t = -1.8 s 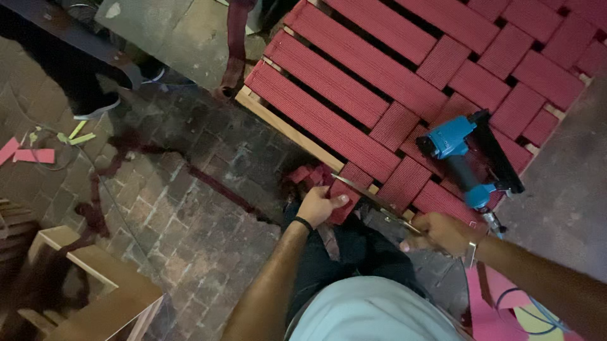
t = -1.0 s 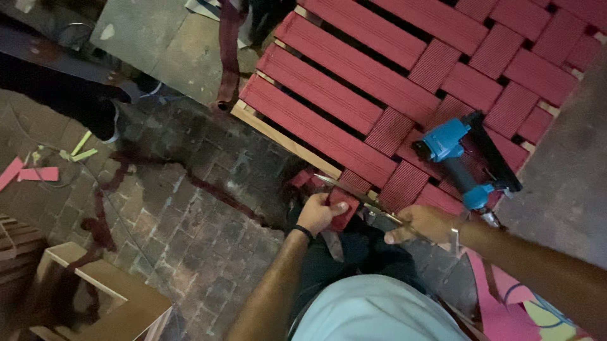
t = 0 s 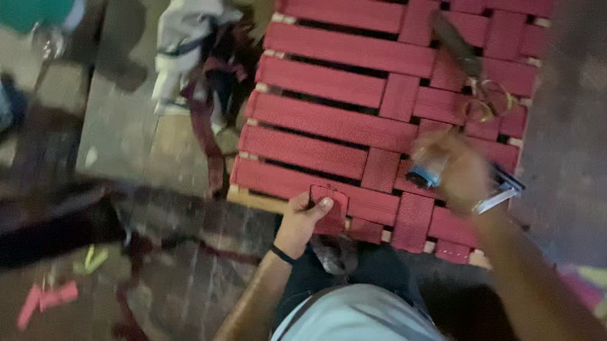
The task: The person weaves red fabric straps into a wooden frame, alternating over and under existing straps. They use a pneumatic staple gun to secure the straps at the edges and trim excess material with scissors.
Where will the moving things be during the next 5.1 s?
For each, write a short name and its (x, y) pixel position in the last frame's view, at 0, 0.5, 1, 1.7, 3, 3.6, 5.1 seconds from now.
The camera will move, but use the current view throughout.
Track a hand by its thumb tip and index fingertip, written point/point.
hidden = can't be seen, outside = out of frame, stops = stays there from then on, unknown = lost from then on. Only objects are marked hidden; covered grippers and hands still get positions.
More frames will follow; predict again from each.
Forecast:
blue pneumatic staple gun: (457, 180) (476, 177) stops
long red webbing strap: (329, 208) (336, 215) (333, 214) (340, 221) (331, 211) (351, 125) (355, 143)
left hand: (329, 199)/(333, 195) (313, 179)/(312, 171) (316, 193)/(317, 186) (344, 165)/(339, 160) (339, 152)/(339, 141) (347, 77)/(338, 70) (356, 81)/(360, 78)
right hand: (422, 162)/(422, 146) (346, 208)/(346, 216) (345, 205)/(353, 204) (347, 198)/(347, 198) (334, 269)/(332, 250) (365, 108)/(363, 111) (374, 135)/(375, 138)

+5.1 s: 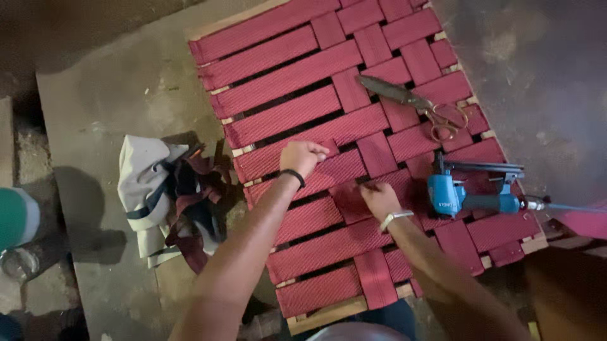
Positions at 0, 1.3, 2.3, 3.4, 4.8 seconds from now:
long red webbing strap: (350, 203) (333, 146) (335, 141) (306, 81) (308, 72)
left hand: (324, 154)/(326, 149) (311, 90)/(305, 94) (307, 99)/(304, 91) (297, 38)/(289, 40) outside
right hand: (362, 188)/(362, 187) (330, 115)/(336, 121) (345, 122)/(358, 123) (307, 54)/(319, 60) (313, 29)/(323, 29)

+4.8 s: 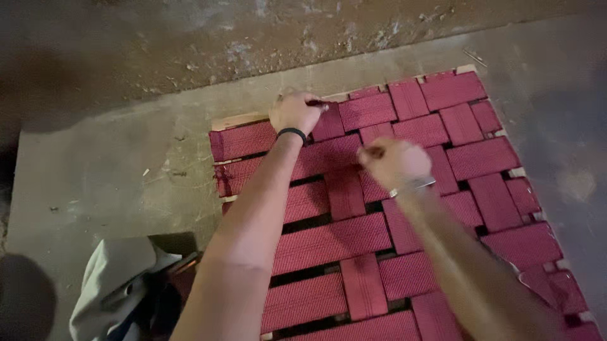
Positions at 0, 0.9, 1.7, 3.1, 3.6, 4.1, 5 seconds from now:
left hand: (325, 106)/(320, 100) (321, 106)/(317, 94) (321, 100)/(316, 98) (317, 96)/(309, 98) (323, 95)/(315, 97) (321, 95)/(313, 98) (313, 97)/(307, 97)
right hand: (362, 154)/(373, 152) (340, 99)/(349, 80) (336, 104)/(338, 89) (375, 131)/(374, 129) (502, 314)/(512, 316) unknown

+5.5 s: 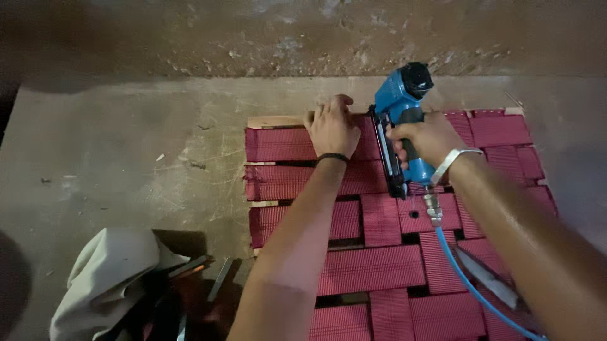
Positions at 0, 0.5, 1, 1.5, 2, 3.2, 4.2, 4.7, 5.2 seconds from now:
blue pneumatic staple gun: (404, 123) (391, 120) (417, 124) (408, 124) outside outside stops
long red webbing strap: (380, 220) (383, 217) (392, 221) (392, 221) (392, 221) outside outside outside outside
left hand: (347, 121)/(346, 101) (335, 116)/(333, 99) (335, 120)/(334, 102) (336, 119)/(335, 101) (377, 134)/(373, 106) outside outside outside outside
right hand: (388, 132)/(390, 137) (378, 135)/(381, 138) (406, 131)/(406, 131) (398, 136)/(399, 137) outside/(536, 334) outside outside outside outside

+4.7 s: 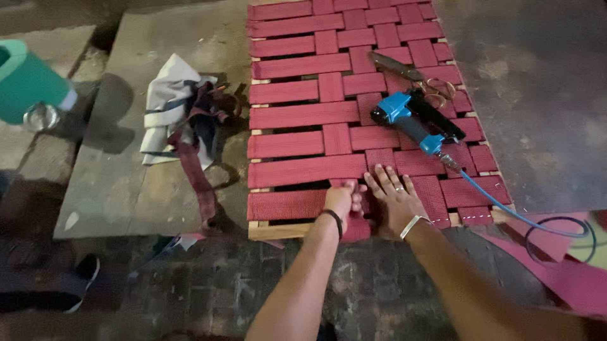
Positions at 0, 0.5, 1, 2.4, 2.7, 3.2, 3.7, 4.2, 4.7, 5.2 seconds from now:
long red webbing strap: (354, 218) (349, 214) (344, 204) (354, 193) (351, 191) (352, 194) (358, 204) (353, 205) (344, 197) (356, 220)
left hand: (351, 183)/(359, 191) (363, 270)/(369, 285) (354, 237)/(358, 242) (361, 205)/(370, 220) (358, 207)/(362, 217) (358, 217)/(364, 233) (367, 240)/(376, 259) (358, 248)/(364, 264) (346, 227)/(344, 225) (353, 243)/(353, 228)
right hand: (388, 218)/(368, 171) (373, 218)/(368, 161) (378, 225)/(388, 178) (354, 247)/(349, 258) (392, 223)/(399, 190) (375, 208)/(366, 160) (372, 203)/(366, 153) (371, 215)/(366, 161) (367, 208)/(364, 153) (370, 157)/(390, 125)

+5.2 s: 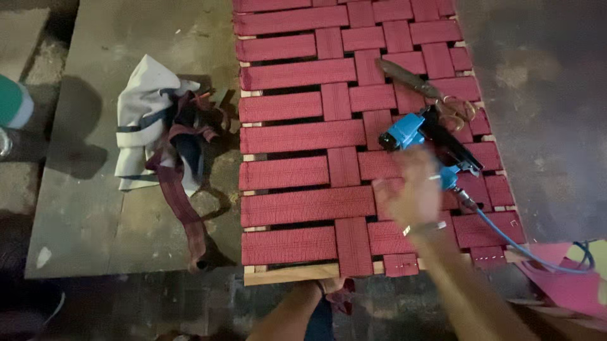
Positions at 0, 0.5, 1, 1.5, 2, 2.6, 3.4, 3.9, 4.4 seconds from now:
blue pneumatic staple gun: (429, 147) (415, 246) (399, 316) (393, 310) (424, 316) (397, 320) (450, 263) (497, 297) outside
long red webbing strap: (353, 246) (353, 243) (352, 246) (358, 243) (356, 248) (366, 249) (364, 247) (362, 245) (350, 243)
left hand: (349, 265)/(348, 247) (345, 261)/(342, 249) (349, 267)/(346, 257) (352, 266)/(347, 258) (349, 278)/(342, 262) (329, 275)/(337, 258) (347, 283)/(344, 263) (357, 275)/(351, 259) (349, 269)/(345, 265)
right hand: (371, 191)/(394, 157) (396, 260)/(406, 258) (385, 324)/(389, 331) (382, 322)/(387, 333) (418, 330)/(411, 320) (389, 332)/(384, 318) (424, 278)/(427, 277) (481, 305)/(480, 302) outside

